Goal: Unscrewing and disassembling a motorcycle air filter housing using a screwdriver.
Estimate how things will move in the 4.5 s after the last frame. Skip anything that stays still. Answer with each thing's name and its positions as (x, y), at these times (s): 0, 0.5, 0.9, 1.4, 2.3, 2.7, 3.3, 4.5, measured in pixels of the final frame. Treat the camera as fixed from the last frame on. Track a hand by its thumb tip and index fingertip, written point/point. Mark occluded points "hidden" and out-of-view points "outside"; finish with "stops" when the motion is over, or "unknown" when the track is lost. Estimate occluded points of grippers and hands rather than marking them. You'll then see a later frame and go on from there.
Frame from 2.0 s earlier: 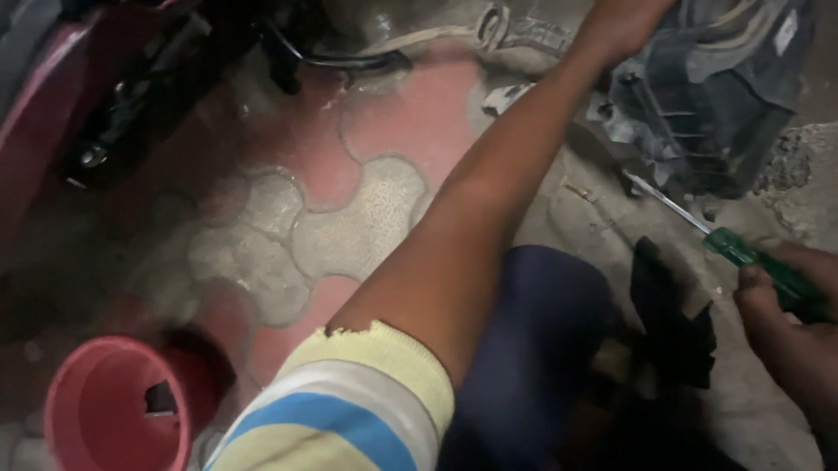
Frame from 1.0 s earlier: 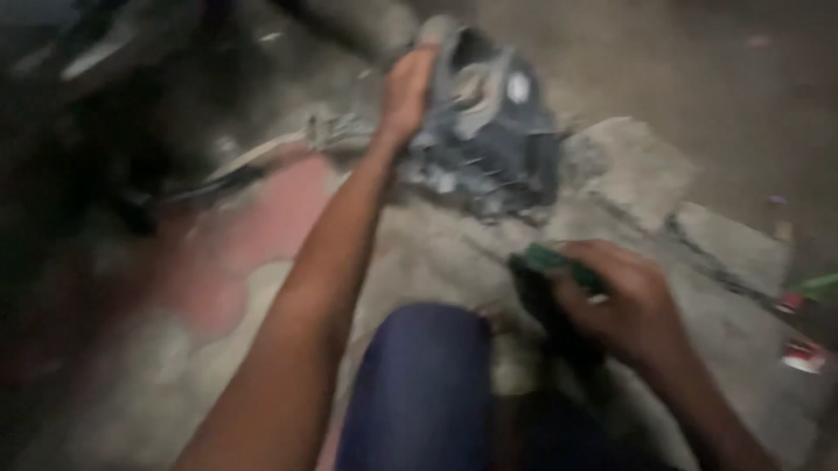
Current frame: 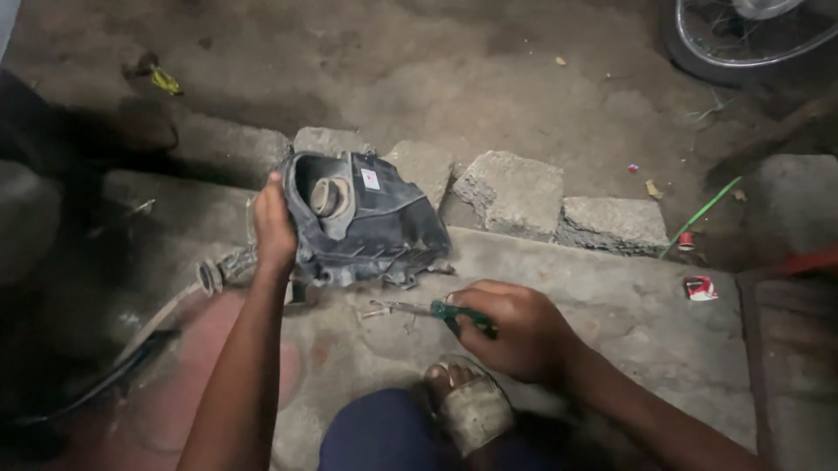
black plastic air filter housing: (360, 220) (368, 221) (374, 225) (385, 234) (376, 229) (376, 223) (384, 232) (382, 234)
green-handled screwdriver: (441, 310) (441, 306) (428, 296) (419, 289) (422, 294) (420, 297) (413, 295) (402, 283)
left hand: (274, 177)/(295, 200) (275, 183)/(295, 207) (288, 200)/(307, 186) (303, 217)/(321, 195) (296, 215)/(314, 198) (297, 216)/(318, 195) (310, 232)/(324, 222) (308, 238)/(319, 228)
right hand: (466, 327)/(454, 308) (467, 322)/(457, 303) (452, 312)/(444, 295) (443, 305)/(435, 283) (444, 308)/(438, 282) (443, 317)/(437, 295) (437, 314)/(429, 293) (398, 304)/(421, 282)

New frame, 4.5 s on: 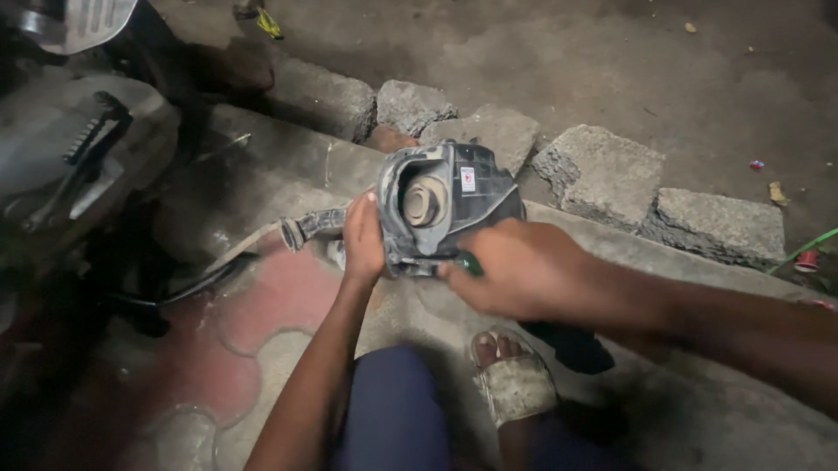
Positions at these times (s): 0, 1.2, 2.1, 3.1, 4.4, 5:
black plastic air filter housing: (445, 207) (429, 194) stops
green-handled screwdriver: (461, 263) (452, 243) (455, 250) (452, 246) (440, 234) (465, 255)
left hand: (370, 197)/(382, 189) (353, 225)/(353, 218) (458, 267)/(450, 235) (458, 264)/(444, 229) (451, 256)/(431, 224) (444, 261)/(446, 239)
right hand: (454, 284)/(480, 265) (509, 276)/(450, 245) (456, 249)/(455, 185) (476, 249)/(477, 211) (543, 201)/(537, 175) (432, 259)/(425, 231)

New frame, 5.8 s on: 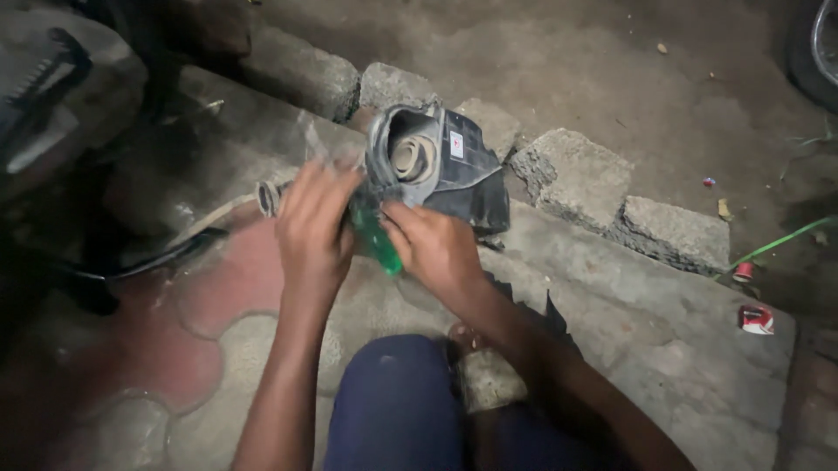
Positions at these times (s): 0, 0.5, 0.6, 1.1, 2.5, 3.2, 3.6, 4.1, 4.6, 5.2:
black plastic air filter housing: (432, 173) (441, 177) (443, 179) (440, 186) (459, 178) (425, 195) (441, 187) (454, 188) (499, 194) (497, 178)
green-handled screwdriver: (359, 209) (393, 131) (395, 133) (384, 131) (404, 101) (418, 133) (498, 197) (543, 213) (532, 215) (540, 220)
left hand: (336, 208)/(350, 172) (386, 116)/(400, 107) (381, 121)/(396, 107) (370, 119)/(381, 109) (381, 107)/(389, 81) (387, 129)/(397, 100) (389, 108)/(361, 44) (377, 107)/(381, 83) (384, 104)/(386, 95) (378, 93)/(379, 83)
right hand: (386, 227)/(387, 208) (390, 234)/(385, 213) (394, 234)/(392, 224) (463, 315)/(465, 302) (514, 183)/(513, 166) (445, 175)/(454, 144) (520, 237)/(529, 219) (550, 250)/(550, 246) (537, 253)/(542, 243) (553, 258)/(579, 237)

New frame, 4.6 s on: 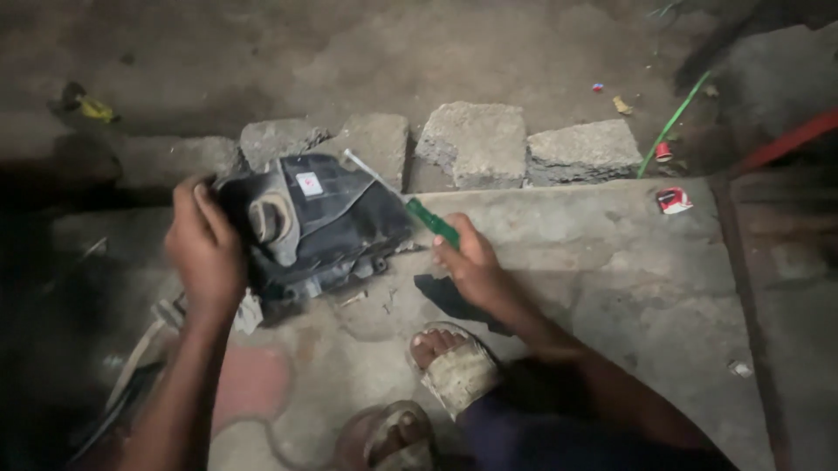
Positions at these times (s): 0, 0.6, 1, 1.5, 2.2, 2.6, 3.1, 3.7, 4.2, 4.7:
black plastic air filter housing: (304, 233) (305, 215) (278, 224) (280, 225) (280, 228) (274, 226) (274, 229) (277, 236) (260, 241) (258, 237)
green-handled screwdriver: (416, 209) (420, 212) (402, 252) (403, 260) (404, 258) (406, 247) (400, 248) (401, 257) (378, 255) (389, 266)
left hand: (204, 189)/(207, 178) (196, 181)/(198, 170) (204, 194)/(210, 175) (210, 196)/(218, 176) (213, 201)/(221, 181) (213, 206)/(222, 186) (271, 219)/(240, 197) (266, 240)/(253, 208) (249, 232)/(241, 194) (245, 218)/(242, 188)
right hand: (436, 240)/(438, 228) (447, 239)/(461, 210) (423, 253)/(436, 241) (420, 256)/(433, 252) (421, 248)/(434, 245) (415, 232)/(437, 240) (402, 246)/(418, 256) (404, 268)/(417, 264) (372, 248)/(384, 269) (384, 274)/(391, 272)

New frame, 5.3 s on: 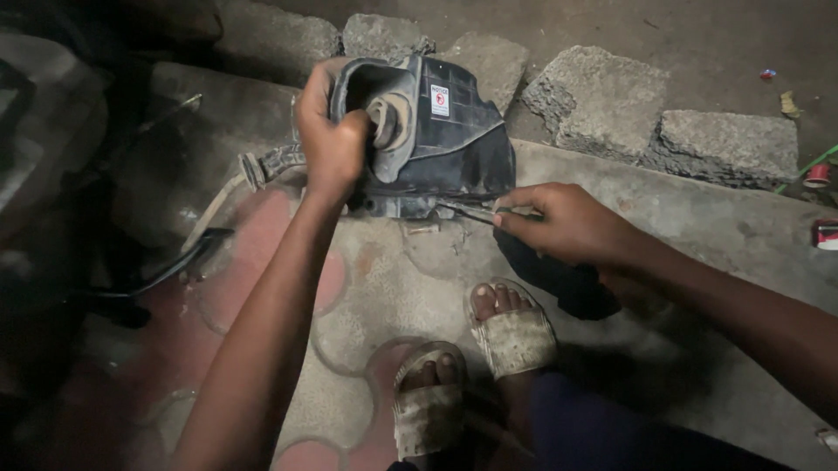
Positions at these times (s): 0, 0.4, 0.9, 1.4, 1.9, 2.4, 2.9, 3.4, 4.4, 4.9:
black plastic air filter housing: (418, 137) (418, 138) (421, 135) (419, 134) (397, 114) stops
green-handled screwdriver: (500, 211) (497, 205) (501, 196) (494, 195) (497, 190) (498, 190) (505, 207) (503, 184) (486, 178) (487, 177)
left hand: (356, 114)/(363, 73) (355, 116)/(362, 73) (361, 107)/(332, 48) (359, 91)/(361, 64) (368, 85)/(321, 54) (478, 220)/(490, 215) (482, 185)/(498, 187) (481, 178)/(489, 183) (466, 177)/(476, 172) (470, 180)/(483, 179)
right hand: (495, 224)/(500, 217) (500, 217)/(503, 220) (501, 189)/(505, 204) (489, 204)/(496, 196) (498, 186)/(510, 163) (500, 164)/(502, 157) (513, 199)/(515, 218) (510, 176)/(513, 197) (506, 178)/(490, 158) (499, 181)/(483, 170)

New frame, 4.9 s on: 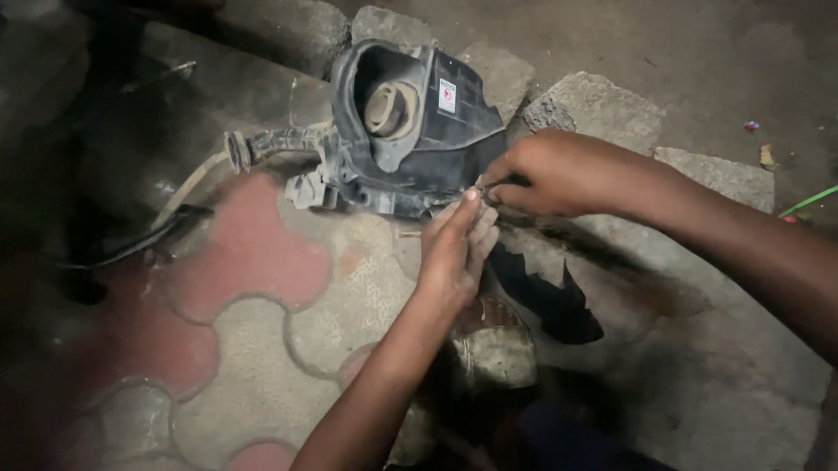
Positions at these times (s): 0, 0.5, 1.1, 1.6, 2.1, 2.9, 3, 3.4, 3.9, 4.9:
black plastic air filter housing: (414, 131) (414, 131) (414, 131) (418, 153) (414, 140) (414, 139) (414, 138) (413, 137) (408, 137) (404, 136)
green-handled screwdriver: (486, 195) (494, 196) (496, 202) (498, 221) (502, 207) (489, 207) (498, 208) (504, 202) (506, 216) (498, 210)
left hand: (469, 196)/(480, 196) (466, 196)/(478, 192) (466, 197)/(477, 190) (362, 127)/(313, 81) (373, 125)/(343, 76) (377, 130)/(346, 82) (376, 130)/(347, 82) (375, 129)/(341, 81) (369, 133)/(337, 83) (370, 132)/(334, 84)
right hand: (499, 201)/(484, 188) (504, 166)/(522, 206) (495, 197)/(522, 219) (504, 209)/(514, 219) (519, 215)/(510, 216) (502, 222)/(466, 187) (504, 190)/(509, 194) (514, 225)/(514, 222) (495, 188)/(511, 226) (523, 203)/(518, 219)

